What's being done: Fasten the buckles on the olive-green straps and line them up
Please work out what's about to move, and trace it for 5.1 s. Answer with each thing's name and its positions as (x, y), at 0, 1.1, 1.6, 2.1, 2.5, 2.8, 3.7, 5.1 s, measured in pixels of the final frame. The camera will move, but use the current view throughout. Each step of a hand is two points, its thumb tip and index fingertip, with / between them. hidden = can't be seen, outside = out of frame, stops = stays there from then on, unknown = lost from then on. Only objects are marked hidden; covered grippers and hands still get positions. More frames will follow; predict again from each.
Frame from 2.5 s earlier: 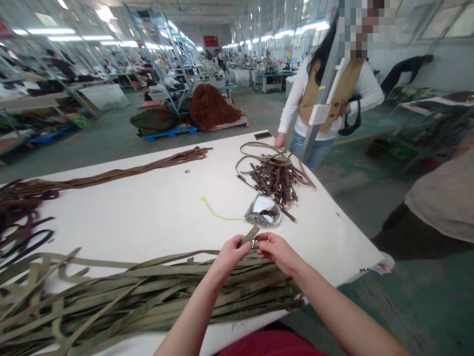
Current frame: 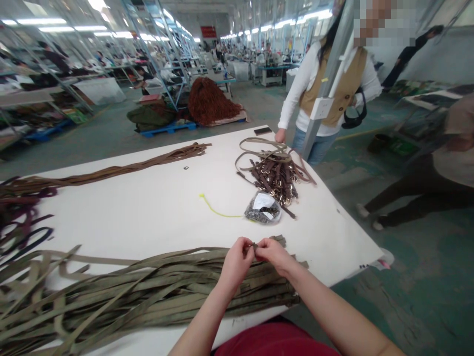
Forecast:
olive-green strap: (178, 256) (179, 255) (196, 250) (196, 247) (199, 249) (199, 249) (199, 249) hidden
metal slide buckle: (253, 246) (260, 248) (269, 254) (275, 239) stops
left hand: (252, 249)/(252, 247) (251, 254)/(249, 255) (268, 261)/(267, 258) (255, 243)/(254, 244) (269, 253)/(267, 251) (274, 258)/(272, 253) (275, 254)/(271, 250) (277, 237)/(274, 235)
right hand: (256, 253)/(258, 252) (270, 245)/(268, 241) (274, 255)/(273, 249) (286, 236)/(284, 233) (288, 246)/(287, 246) (283, 252)/(283, 251) (286, 245)/(286, 250) (283, 236)/(283, 236)

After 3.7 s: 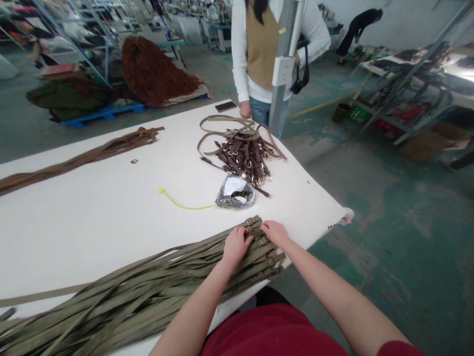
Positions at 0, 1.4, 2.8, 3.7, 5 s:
left hand: (251, 237)/(248, 234) (252, 219)/(250, 219) (197, 298)/(197, 284) (255, 279)/(253, 277) (266, 275)/(261, 282)
right hand: (262, 226)/(263, 230) (259, 217)/(259, 217) (289, 263)/(286, 257) (277, 268)/(272, 253) (272, 265)/(266, 262)

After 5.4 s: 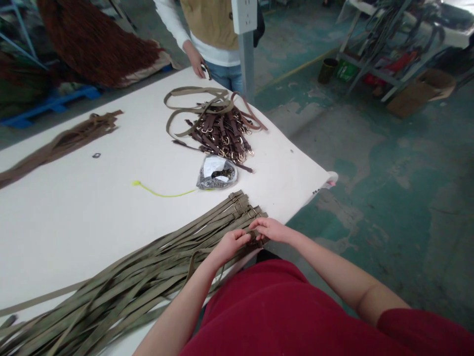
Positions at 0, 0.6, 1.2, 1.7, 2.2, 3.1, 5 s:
olive-green strap with buckle: hidden hidden hidden (181, 280) (156, 245) (186, 250) (162, 270)
left hand: (250, 236)/(246, 244) (252, 234)/(251, 241) (202, 303)/(210, 288) (202, 284)/(204, 275) (159, 245)/(166, 233) (209, 244)/(207, 238) unknown
right hand: (257, 229)/(250, 229) (261, 227)/(255, 225) (259, 246)/(258, 244) (263, 233)/(261, 232) (263, 228)/(262, 226) (268, 231)/(264, 228) (262, 209)/(261, 208)

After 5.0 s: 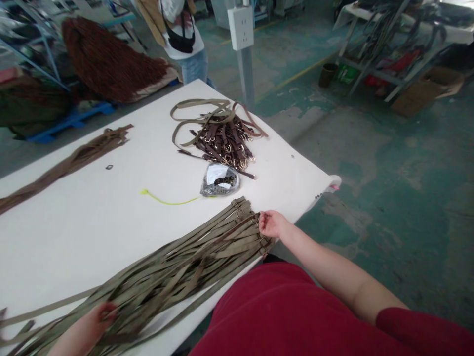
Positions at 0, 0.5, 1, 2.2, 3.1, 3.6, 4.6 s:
bundle of olive-green straps: (141, 292) (141, 292) (141, 292) (141, 292) (150, 295) (145, 294) (146, 287)

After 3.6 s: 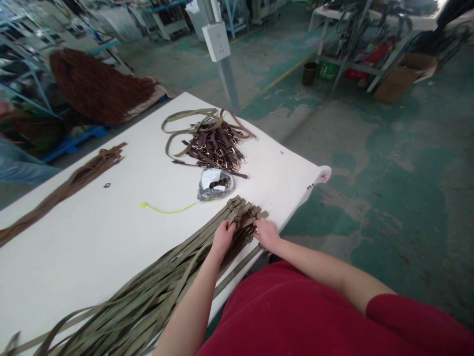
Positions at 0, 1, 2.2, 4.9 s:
bundle of olive-green straps: (152, 295) (156, 290) (150, 259) (150, 259)
left hand: (235, 224)/(234, 226) (230, 221)/(223, 214) (231, 273)/(234, 263) outside
right hand: (254, 234)/(255, 226) (254, 231)/(258, 230) (264, 241)/(259, 230) unknown

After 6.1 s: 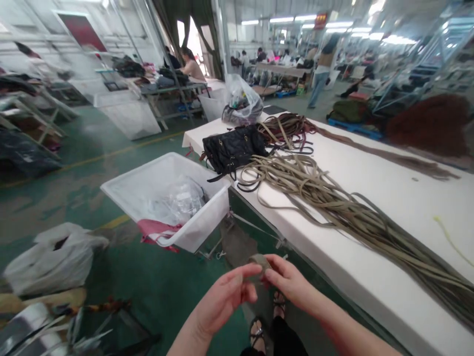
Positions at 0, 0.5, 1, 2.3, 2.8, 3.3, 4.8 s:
olive-green strap: (261, 263) (280, 334) outside hidden hidden hidden hidden
left hand: (244, 274)/(258, 271) (200, 293)/(209, 278) outside/(298, 353) unknown
right hand: (268, 274)/(260, 261) outside/(318, 339) outside unknown

